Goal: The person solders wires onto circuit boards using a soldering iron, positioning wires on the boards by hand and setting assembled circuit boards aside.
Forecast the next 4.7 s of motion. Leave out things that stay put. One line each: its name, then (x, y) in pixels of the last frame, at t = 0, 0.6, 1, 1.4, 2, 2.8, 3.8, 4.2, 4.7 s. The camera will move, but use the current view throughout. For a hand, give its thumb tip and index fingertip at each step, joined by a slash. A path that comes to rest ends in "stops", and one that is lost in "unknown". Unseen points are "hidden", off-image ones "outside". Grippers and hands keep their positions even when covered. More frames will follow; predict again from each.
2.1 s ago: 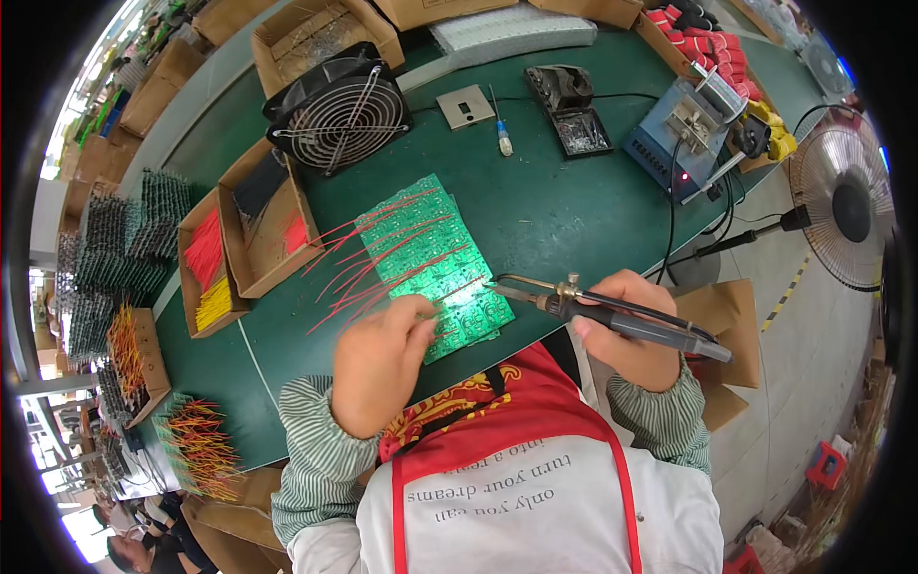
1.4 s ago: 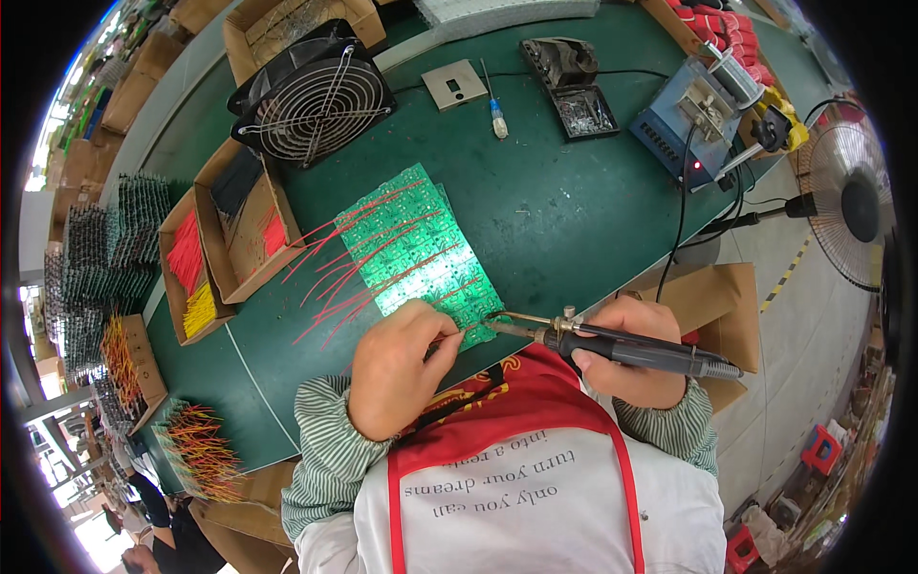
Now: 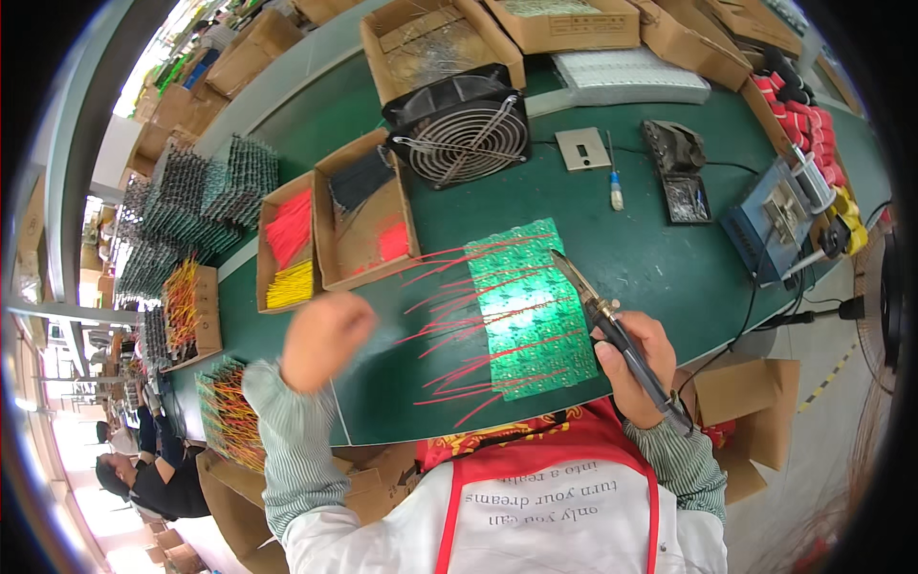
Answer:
soldering iron: (617, 339) (574, 329) (568, 318) (598, 324) (689, 394) (683, 392) (673, 338) (665, 320) (661, 309)
red wire: hidden hidden (295, 210) (297, 194) (569, 350) hidden (491, 380) stops
left hand: (363, 321)/(362, 316) (307, 212)/(304, 209) (297, 207)/(294, 207) (295, 194)/(297, 190) (563, 359)/(561, 353) unknown
right hand: (598, 350)/(613, 327) (553, 349)/(572, 318) (548, 340)/(567, 308) (585, 346)/(603, 315) (668, 396)/(681, 383) (656, 398)/(670, 383) (657, 341)/(666, 324) (650, 321)/(658, 304) (648, 308)/(658, 294)

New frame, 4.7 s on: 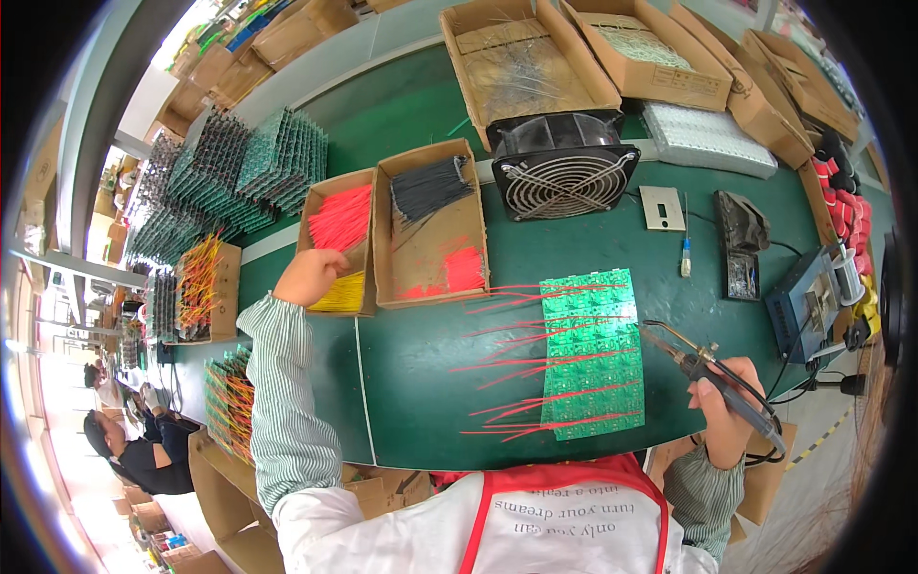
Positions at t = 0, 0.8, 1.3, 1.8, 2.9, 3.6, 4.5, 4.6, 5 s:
soldering iron: (714, 385) (716, 375) (714, 370) (713, 367) (722, 366) stops
left hand: (334, 271)/(342, 266) (338, 278)/(340, 274) (356, 273)/(356, 268) (356, 272)/(354, 271) (346, 272)/(350, 268) (348, 271)/(350, 269) (345, 225)/(342, 218) (346, 236)/(345, 230) (342, 258)/(349, 244)
right hand: (704, 382)/(714, 370) (704, 376)/(714, 364) (707, 370)/(716, 358) (709, 366)/(718, 356) (715, 364)/(722, 355) (717, 364)/(723, 356) (722, 366)/(728, 358) stops

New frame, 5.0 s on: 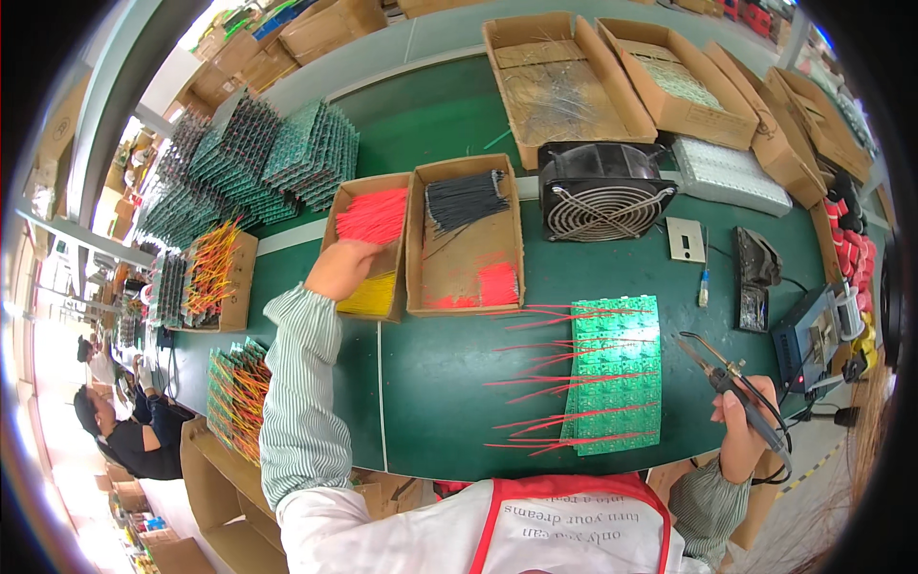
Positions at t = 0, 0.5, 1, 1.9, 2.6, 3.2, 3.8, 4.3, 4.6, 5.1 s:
soldering iron: (734, 393) (737, 403) (735, 401) (732, 399) (705, 372) (687, 361) (707, 363) (708, 363) (704, 359) (719, 363)
bunch of yellow wires: hidden (373, 293) (372, 274) (302, 282) (562, 309) (563, 310) (559, 308) (590, 307) (588, 306) (579, 291)
left hand: (370, 260)/(378, 246) (371, 294)/(373, 285) (369, 276)/(371, 270) (364, 260)/(359, 257) (572, 321)/(566, 310) (574, 321)/(566, 313) (562, 310)/(555, 301) (595, 316)/(590, 306) (596, 318)/(590, 307) (577, 290)/(570, 281)

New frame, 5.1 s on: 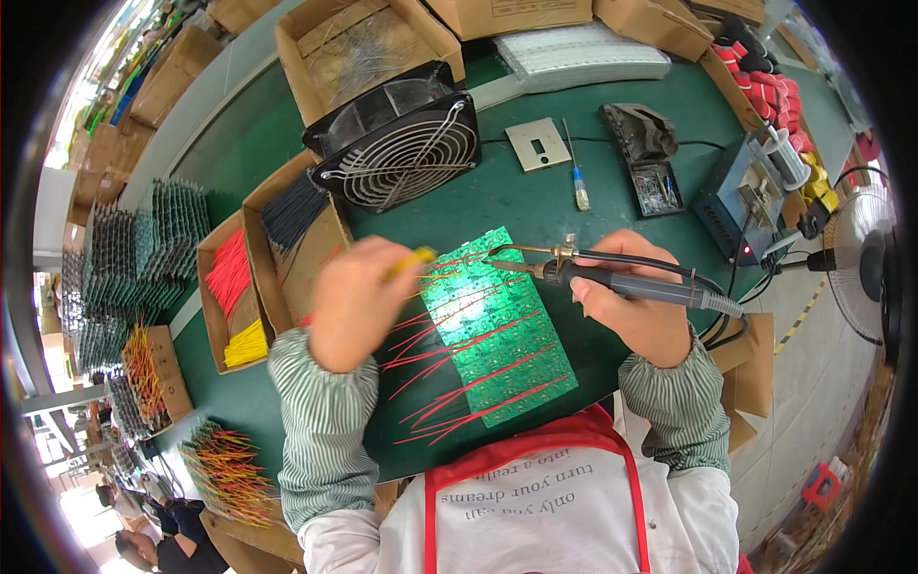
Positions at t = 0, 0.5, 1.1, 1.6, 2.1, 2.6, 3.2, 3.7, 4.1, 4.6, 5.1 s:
soldering iron: (612, 281) (621, 281) (622, 275) (642, 274) (633, 271) (650, 286) (634, 276) (645, 276) (643, 326) (590, 339) (581, 335)
bunch of yellow wires: (410, 261) (458, 257) (459, 257) (477, 245) (459, 237) (439, 230) (487, 242) (486, 240) (423, 269) (419, 319) (421, 318)
left hand: (407, 261)/(397, 255) (470, 267)/(459, 256) (468, 268)/(457, 257) (480, 255)/(469, 243) unknown
right hand: (578, 289)/(584, 268) (586, 287)/(594, 270) (590, 282)/(597, 264) (611, 277)/(617, 260) (604, 277)/(610, 259) (621, 286)/(627, 270) (604, 280)/(610, 263) (615, 279)/(621, 261) (613, 331)/(620, 310) (555, 347)/(563, 327) (546, 343)/(553, 326)

